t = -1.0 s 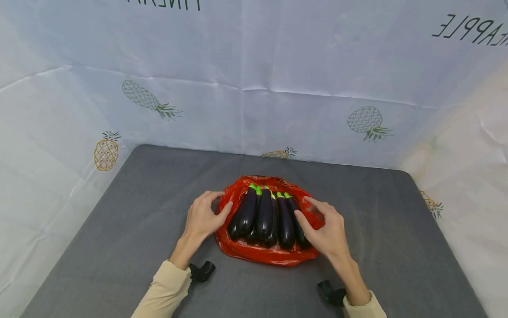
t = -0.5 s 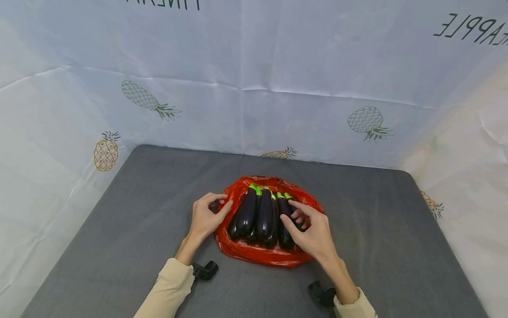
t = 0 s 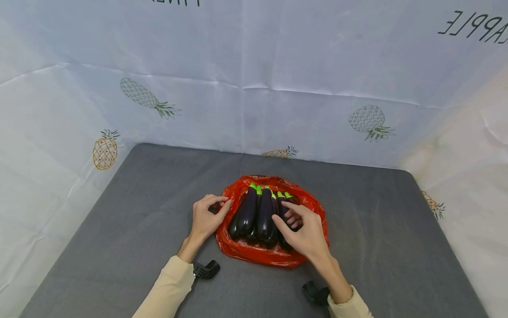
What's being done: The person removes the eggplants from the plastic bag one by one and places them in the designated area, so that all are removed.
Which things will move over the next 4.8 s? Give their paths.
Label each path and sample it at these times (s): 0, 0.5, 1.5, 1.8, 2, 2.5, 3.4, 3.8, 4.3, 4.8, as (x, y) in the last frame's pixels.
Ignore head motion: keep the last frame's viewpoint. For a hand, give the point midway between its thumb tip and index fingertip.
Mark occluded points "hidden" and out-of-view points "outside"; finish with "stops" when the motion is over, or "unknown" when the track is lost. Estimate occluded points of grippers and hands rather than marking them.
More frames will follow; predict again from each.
purple eggplant: (266, 215) (266, 214) (265, 211) (269, 206) (274, 201) (294, 195) (332, 199) (336, 205) (339, 209) (337, 211)
right hand: (277, 213) (269, 216) (266, 216) (271, 214) (276, 211) (296, 205) (336, 205) (342, 210) (344, 213) (342, 216)

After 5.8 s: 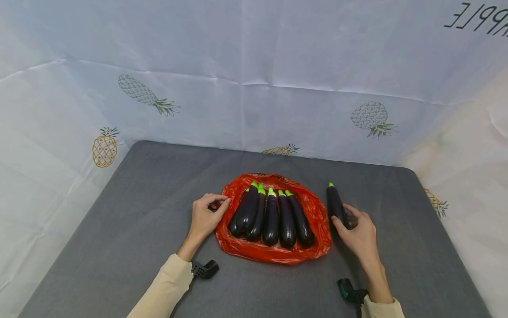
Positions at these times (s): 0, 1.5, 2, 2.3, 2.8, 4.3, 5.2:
right hand: (342, 214) (328, 205) (307, 206) (292, 205) (277, 205) (250, 204) (244, 205)

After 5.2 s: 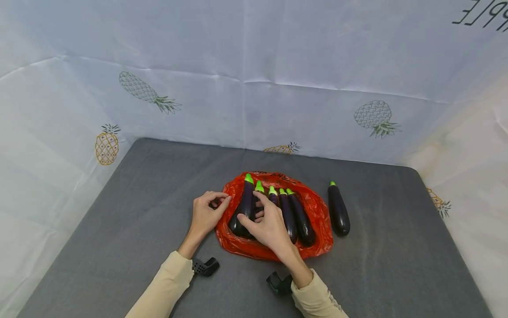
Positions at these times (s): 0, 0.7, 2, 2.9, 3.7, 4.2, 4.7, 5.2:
purple eggplant: (247, 204) (249, 201) (267, 194) (286, 191) (316, 187) (340, 188) (351, 192) (356, 195)
right hand: (245, 205) (247, 203) (267, 198) (287, 196) (319, 190) (344, 190) (356, 193) (363, 196)

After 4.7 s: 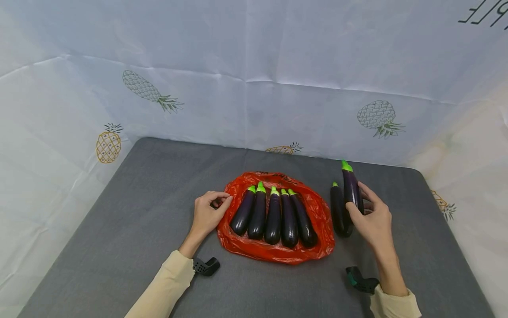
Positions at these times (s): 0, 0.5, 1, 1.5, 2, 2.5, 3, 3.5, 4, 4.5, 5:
purple eggplant: (353, 193) (358, 195) (358, 199) (358, 203) (356, 207) stops
right hand: (358, 194) (365, 197) (366, 200) (364, 203) (362, 207) (361, 208) (358, 208) (358, 208) (362, 207) (354, 200) (336, 200)

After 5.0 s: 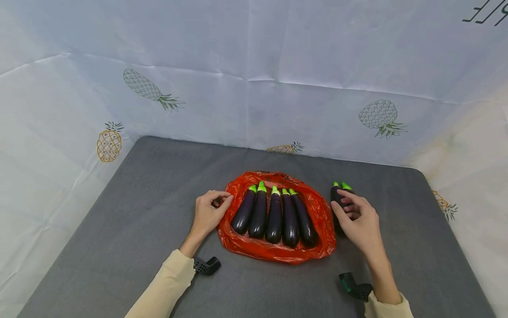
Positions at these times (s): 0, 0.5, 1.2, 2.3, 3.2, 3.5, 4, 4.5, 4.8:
right hand: (337, 200) (329, 202) (319, 204) (307, 212) stops

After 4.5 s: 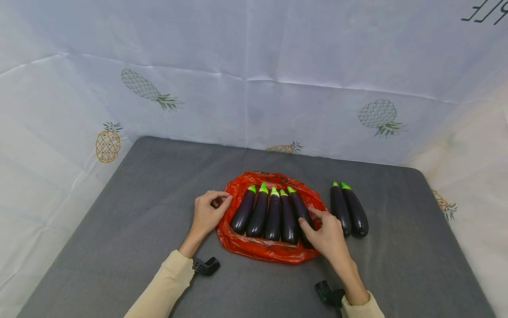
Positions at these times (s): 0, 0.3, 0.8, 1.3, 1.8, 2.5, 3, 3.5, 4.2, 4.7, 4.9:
purple eggplant: (303, 216) (303, 215) (303, 214) (303, 212) (306, 208) (327, 201) (344, 199) (362, 199) (374, 203) (374, 208) (373, 208)
right hand: (305, 216) (305, 216) (305, 215) (306, 213) (310, 210) (332, 203) (350, 201) (368, 202) (381, 204) (381, 210) (380, 211)

